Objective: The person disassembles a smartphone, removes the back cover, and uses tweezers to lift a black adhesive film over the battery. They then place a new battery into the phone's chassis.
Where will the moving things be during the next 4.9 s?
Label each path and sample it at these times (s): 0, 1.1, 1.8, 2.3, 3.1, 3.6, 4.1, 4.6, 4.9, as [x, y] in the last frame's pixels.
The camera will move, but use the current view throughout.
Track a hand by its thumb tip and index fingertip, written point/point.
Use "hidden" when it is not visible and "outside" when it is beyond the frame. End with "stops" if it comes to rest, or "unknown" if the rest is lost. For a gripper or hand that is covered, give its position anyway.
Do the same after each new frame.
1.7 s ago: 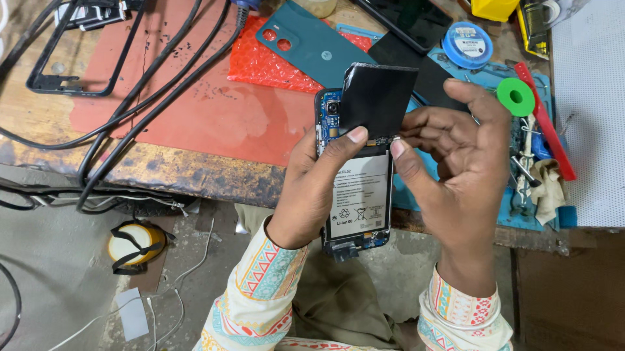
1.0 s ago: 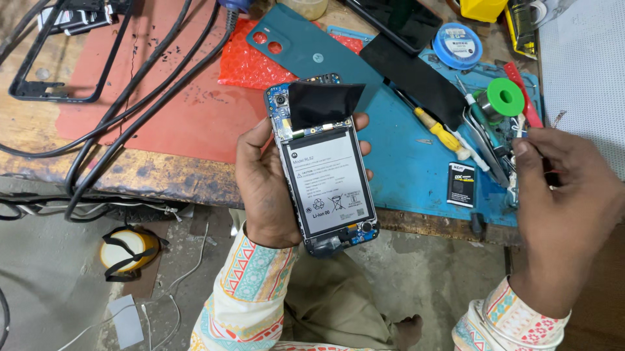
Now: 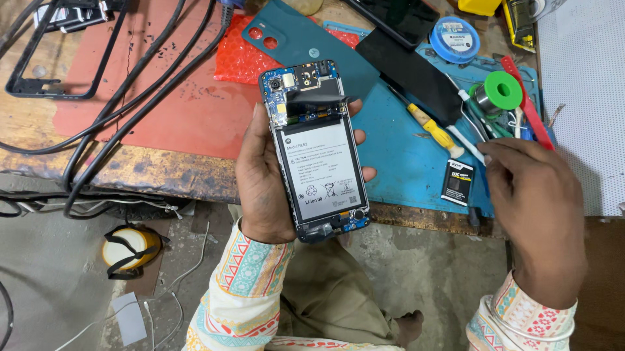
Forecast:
opened smartphone with exposed battery and black film flap: [314, 151] [314, 151] [310, 147] [315, 151] [313, 152] [310, 152] [302, 149] [289, 146] [287, 143]
curved metal tweezers: [480, 137] [467, 206] [393, 242] [481, 148] hidden hidden [479, 150] stops
small thin metal blade piece: [420, 135] [420, 135] [420, 135] [420, 135] [420, 135] [413, 149] [406, 165] [378, 186] [370, 183]
left hand: [251, 107]/[326, 87] [252, 106]/[327, 91] [249, 110]/[325, 94] [255, 111]/[328, 98] [250, 109]/[329, 96] [246, 111]/[326, 94] [234, 118]/[308, 93] [213, 134]/[285, 95] [214, 136]/[285, 95]
right hand: [495, 164]/[487, 151] [433, 206]/[456, 185] [366, 239]/[380, 226] [460, 180]/[479, 156] [427, 145]/[426, 129] [425, 151]/[433, 138] [406, 177]/[415, 160] [386, 190]/[395, 174] [378, 189]/[391, 181]

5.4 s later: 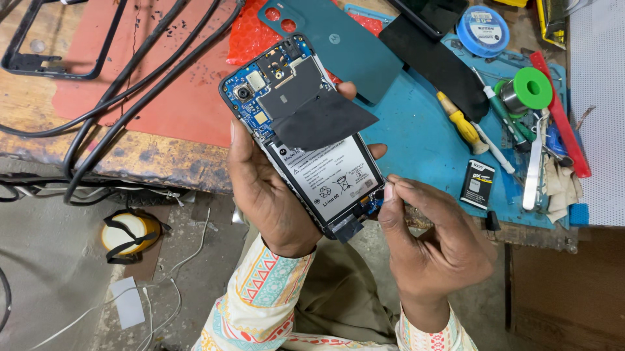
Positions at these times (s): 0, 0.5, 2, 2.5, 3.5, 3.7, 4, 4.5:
opened smartphone with exposed battery and black film flap: [306, 137] [305, 136] [312, 140] [313, 143] [318, 142] [317, 140] [317, 141] [324, 142]
small thin metal blade piece: [385, 181] [383, 180] [390, 189] [390, 191] [381, 121] hidden hidden hidden
left hand: [228, 126]/[307, 85] [227, 129]/[309, 86] [234, 124]/[325, 96] [236, 121]/[327, 95] [260, 110]/[341, 98] [260, 113]/[339, 99] [262, 113]/[338, 95] [282, 118]/[347, 98]
right hand: [388, 190]/[405, 185] [383, 191]/[401, 180] [407, 194]/[414, 178] [402, 192]/[409, 174] [389, 132]/[403, 122] [385, 142]/[404, 125] [372, 141]/[385, 119] [380, 148]/[389, 120]

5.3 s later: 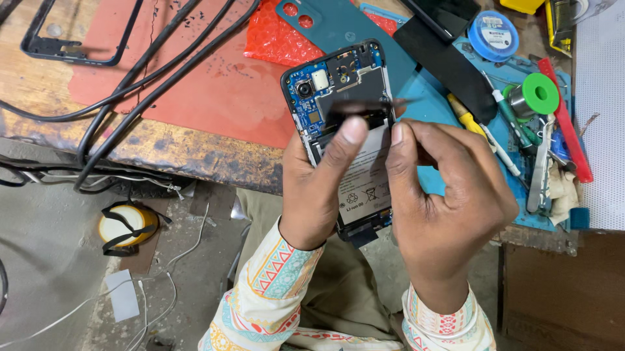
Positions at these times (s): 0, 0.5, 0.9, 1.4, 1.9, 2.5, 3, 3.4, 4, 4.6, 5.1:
opened smartphone with exposed battery and black film flap: [347, 141] [349, 143] [351, 146] [354, 146] [349, 143] [342, 138] [340, 136] [331, 138] [326, 135] [343, 142] [343, 140]
small thin metal blade piece: hidden [401, 124] [406, 130] [407, 135] [416, 136] [430, 147] [440, 155] [415, 141] stops
black Super X plastic sheet: [445, 68] [445, 68] [445, 68] [445, 68] [445, 68] [445, 68] [445, 68] [445, 68] [468, 86] [507, 116] [514, 80]
left hand: [355, 126]/[368, 105] [322, 100]/[367, 110] [319, 103]/[384, 97] [317, 106]/[385, 112] [309, 104]/[377, 94] [289, 99]/[365, 84] [279, 96]/[366, 83] [242, 106]/[335, 80] [254, 105]/[334, 85] [329, 99]/[376, 101] [331, 104]/[373, 102]
right hand: [402, 128]/[414, 122] [411, 128]/[408, 130] [423, 130]/[416, 134] [427, 133]/[418, 131] [434, 135]/[429, 135] [470, 153]/[464, 149] [441, 161]/[451, 143] [436, 139]/[447, 123] [472, 86]/[481, 78] [461, 144]/[472, 112] [424, 110]/[437, 96]

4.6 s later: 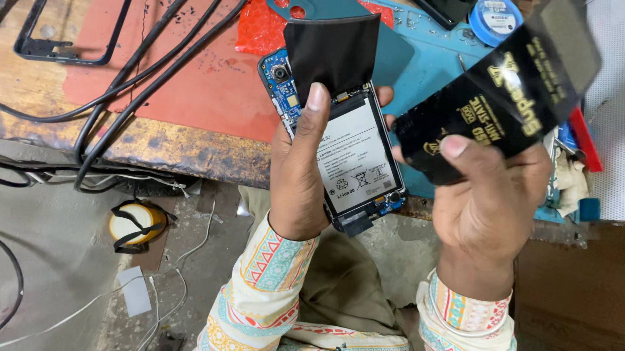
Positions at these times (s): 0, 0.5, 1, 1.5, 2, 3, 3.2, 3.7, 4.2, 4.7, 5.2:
opened smartphone with exposed battery and black film flap: [335, 132] [335, 130] [335, 128] [335, 126] [339, 127] [334, 129] [342, 127] [340, 120] [346, 123] [341, 129] [332, 128]
black Super X plastic sheet: [500, 98] [505, 58] [501, 55] [499, 57] [493, 60] [512, 135] [512, 143] [524, 129] [512, 109] [579, 106] [598, 59]
left hand: [317, 88]/[368, 90] [319, 93]/[364, 91] [323, 93]/[347, 72] [323, 93]/[347, 69] [328, 98]/[351, 78] [316, 85]/[359, 85] [327, 76]/[365, 81] [326, 75]/[367, 74] [338, 76]/[369, 74] [293, 69]/[374, 76] [243, 84]/[344, 61]
right hand: [455, 129]/[466, 96] [414, 95]/[429, 81] [405, 96]/[426, 86] [404, 98]/[429, 84] [387, 101]/[413, 93] [403, 172]/[418, 164] [403, 166]/[425, 151] [406, 165]/[424, 145] [405, 137]/[422, 119] [471, 116]/[491, 110] [574, 115]/[604, 109]

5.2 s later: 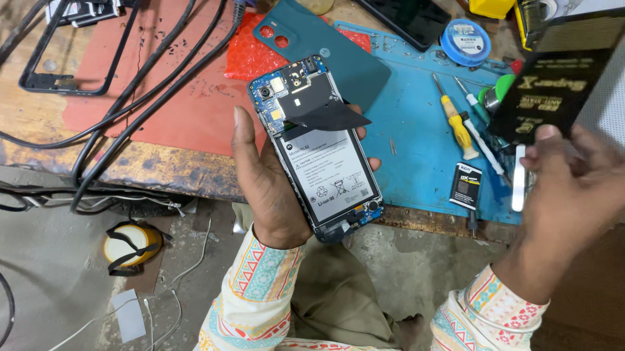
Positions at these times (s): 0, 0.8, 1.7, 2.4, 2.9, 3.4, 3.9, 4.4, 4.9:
opened smartphone with exposed battery and black film flap: [316, 149] [316, 148] [321, 149] [325, 155] [325, 153] [327, 154] [333, 158] [327, 152] [329, 153]
curved metal tweezers: [520, 171] [520, 171] [526, 160] [463, 235] [480, 232] [467, 201] [474, 191] [449, 211] [421, 225]
black Super X plastic sheet: [557, 78] [529, 80] stops
left hand: [231, 112]/[325, 88] [220, 120]/[326, 91] [220, 119]/[333, 95] [264, 106]/[341, 92] [265, 107]/[340, 92] [270, 123]/[345, 93] [304, 109]/[357, 95] [299, 106]/[349, 96] [316, 121]/[339, 90]
right hand: [545, 128]/[573, 122] [549, 174]/[571, 168] [526, 195]/[544, 175] [418, 223]/[434, 212] [421, 225]/[441, 208] [431, 190]/[447, 181] [434, 174]/[462, 171] [412, 195]/[446, 188] [389, 201]/[408, 191]

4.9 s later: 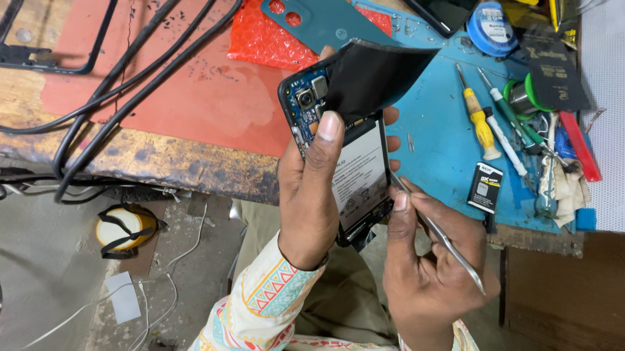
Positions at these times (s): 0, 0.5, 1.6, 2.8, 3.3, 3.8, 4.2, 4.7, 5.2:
opened smartphone with exposed battery and black film flap: [340, 148] [340, 149] [339, 173] [347, 166] [336, 165] [333, 162] [325, 148] [320, 134] [328, 131]
curved metal tweezers: [437, 232] [476, 202] hidden hidden outside outside [478, 196] [435, 218] [461, 182]
left hand: [328, 114]/[353, 77] [322, 104]/[372, 99] [301, 112]/[357, 98] [306, 104]/[371, 95] [291, 103]/[358, 86] [284, 100]/[373, 95] [261, 103]/[352, 89] [274, 109]/[348, 91] [297, 106]/[365, 97]
right hand: [402, 204]/[424, 194] [435, 195]/[445, 193] outside outside [604, 142]/[553, 150] outside [439, 185]/[462, 169] [398, 184]/[417, 178] [419, 172]/[431, 162]

